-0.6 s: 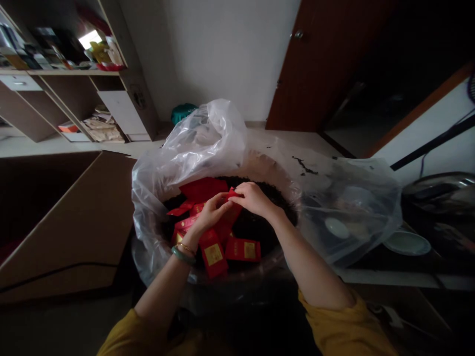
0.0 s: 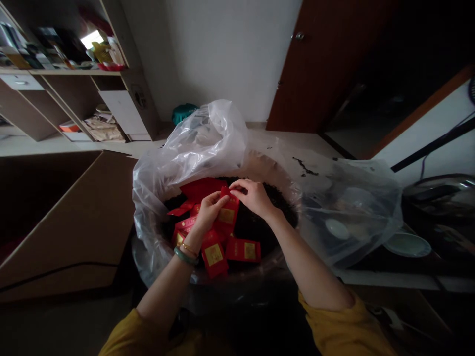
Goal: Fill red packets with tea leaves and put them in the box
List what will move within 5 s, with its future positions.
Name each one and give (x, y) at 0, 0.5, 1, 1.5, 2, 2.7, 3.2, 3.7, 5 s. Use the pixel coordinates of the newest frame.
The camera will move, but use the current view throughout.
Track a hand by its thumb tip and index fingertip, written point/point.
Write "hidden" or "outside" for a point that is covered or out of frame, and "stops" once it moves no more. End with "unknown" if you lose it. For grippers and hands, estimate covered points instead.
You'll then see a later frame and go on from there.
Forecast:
red tea packet with gold label: (228, 209) (225, 209) (225, 208) (222, 209) (224, 206) (218, 205) (225, 212) stops
black handheld heat sealer: hidden hidden hidden hidden hidden (251, 187) (231, 196) stops
left hand: (230, 196)/(230, 195) (227, 197)/(225, 196) (222, 192)/(220, 193) (221, 192)/(219, 194) (236, 202)/(233, 202) (228, 198)/(229, 199) (239, 204)/(234, 206) (238, 208)/(233, 206) (231, 202)/(228, 194)
right hand: (232, 191)/(228, 189) (229, 198)/(224, 190) (230, 194)/(230, 177) (228, 192)/(232, 192) (235, 186)/(234, 178) (250, 195)/(253, 186) (233, 203)/(228, 194) (234, 204)/(230, 192) (232, 202)/(229, 190)

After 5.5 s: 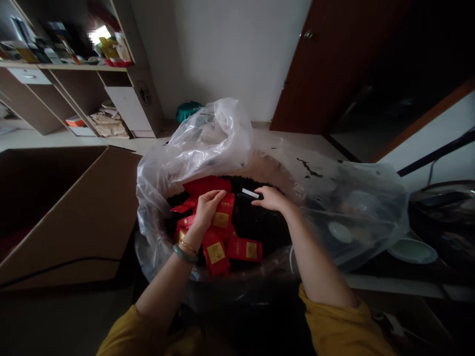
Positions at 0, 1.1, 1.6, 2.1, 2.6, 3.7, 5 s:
red tea packet with gold label: (223, 212) hidden hidden (189, 217) stops
red tea packet with gold label: hidden (213, 208) (216, 206) (216, 207) (227, 201) (228, 203) (235, 196)
left hand: (227, 192)/(227, 194) (206, 194)/(208, 190) (207, 195)/(210, 191) (215, 186)/(216, 185) (230, 197)/(230, 198) (231, 197)/(231, 200) (224, 191)/(230, 196)
right hand: (253, 204)/(252, 197) (222, 209)/(221, 208) (231, 199)/(231, 189) (221, 202)/(218, 205) (237, 186)/(230, 173) (234, 188)/(233, 188) (231, 197)/(229, 202)

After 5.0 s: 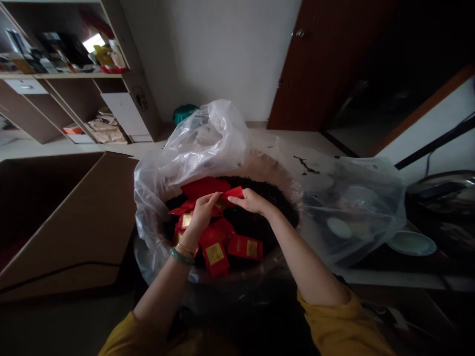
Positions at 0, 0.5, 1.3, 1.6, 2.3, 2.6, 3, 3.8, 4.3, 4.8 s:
red tea packet with gold label: (231, 196) (238, 186) (228, 199) (224, 200) (219, 195) stops
left hand: (219, 192)/(226, 197) (225, 206)/(228, 204) (227, 208)/(227, 189) (223, 206)/(225, 191) (217, 202)/(215, 190) (217, 202)/(215, 190) (216, 203)/(214, 190) (218, 203)/(216, 189) (225, 204)/(222, 190) (223, 205)/(218, 191)
right hand: (227, 197)/(225, 203) (240, 182)/(233, 189) (225, 188)/(219, 200) (233, 180)/(217, 202) (234, 203)/(238, 189) (222, 210)/(227, 203) (236, 226)/(233, 205) (236, 199)/(228, 196) (232, 194)/(222, 181) (230, 187)/(221, 182)

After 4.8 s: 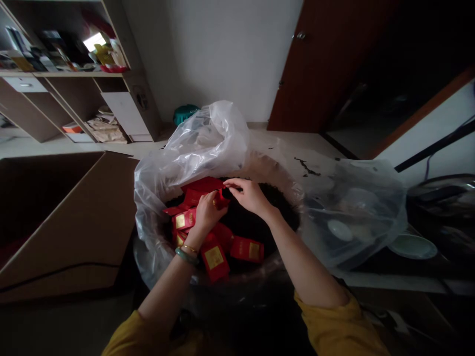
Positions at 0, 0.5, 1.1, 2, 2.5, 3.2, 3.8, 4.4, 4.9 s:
red tea packet with gold label: (221, 199) (220, 198) (235, 209) (233, 205) (224, 205) (223, 204) (223, 205) stops
left hand: (224, 206)/(219, 192) (222, 205)/(217, 192) (237, 217)/(240, 202) (235, 212)/(235, 198) (230, 209)/(224, 186) (226, 210)/(222, 194) (225, 209)/(221, 188) (225, 214)/(226, 209) (224, 207)/(222, 199)
right hand: (231, 188)/(222, 184) (263, 243)/(253, 215) (258, 238)/(249, 216) (242, 194)/(237, 191) (238, 195)/(228, 186) (236, 188)/(234, 187) (226, 207)/(227, 205) (231, 217)/(234, 213) (234, 208)/(232, 203)

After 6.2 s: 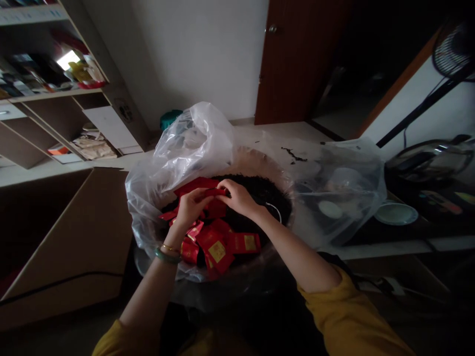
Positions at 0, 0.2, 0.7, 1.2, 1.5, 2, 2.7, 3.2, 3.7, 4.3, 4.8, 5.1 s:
black handheld heat sealer: (242, 192) (242, 192) (242, 192) (242, 192) (242, 192) (242, 192) (243, 181) (220, 195) (219, 196) (218, 195) (218, 196) (222, 193)
left hand: (214, 198)/(211, 190) (214, 195)/(211, 195) (214, 192)/(212, 182) (213, 191)/(213, 189) (217, 194)/(215, 194) (218, 199)/(219, 199) (216, 200)/(218, 201) (224, 208)/(222, 204) (223, 208)/(221, 206) (214, 197)/(213, 193) (214, 196)/(215, 195) (221, 201)/(215, 188)
right hand: (216, 196)/(214, 189) (216, 193)/(218, 191) (218, 190)/(218, 190) (218, 192)/(218, 192) (217, 192)/(217, 193) (238, 195)/(236, 188) (244, 190)/(244, 181) (228, 201)/(220, 194) (227, 201)/(218, 194) (225, 200)/(217, 195) (221, 200)/(216, 196) (223, 197)/(220, 191)

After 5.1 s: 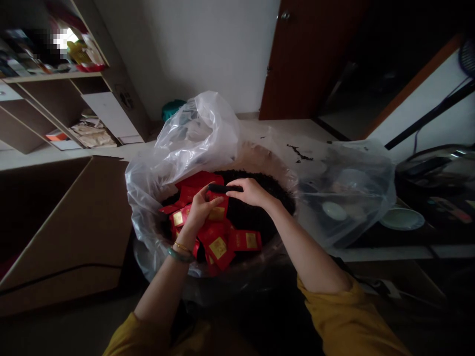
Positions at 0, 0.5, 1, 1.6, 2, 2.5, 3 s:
black handheld heat sealer: (226, 189) (247, 188) (246, 193) (245, 198) stops
red tea packet with gold label: (217, 207) (215, 205) (216, 207) (215, 206) (201, 213) (190, 230) (191, 255)
red tea packet with gold label: (245, 240) (245, 240) (245, 240) (245, 240) (245, 242) (236, 229) (230, 248)
left hand: (225, 197)/(218, 183) (215, 189)/(213, 193) (214, 186)/(215, 195) (216, 192)/(215, 183) (205, 196)/(206, 185) (190, 206)/(191, 198) (194, 233)/(188, 222)
right hand: (227, 194)/(223, 187) (247, 196)/(247, 190) (218, 193)/(219, 192) (217, 188)/(218, 192) (240, 246)/(234, 227) (223, 221)/(223, 220) (210, 242)/(211, 238)

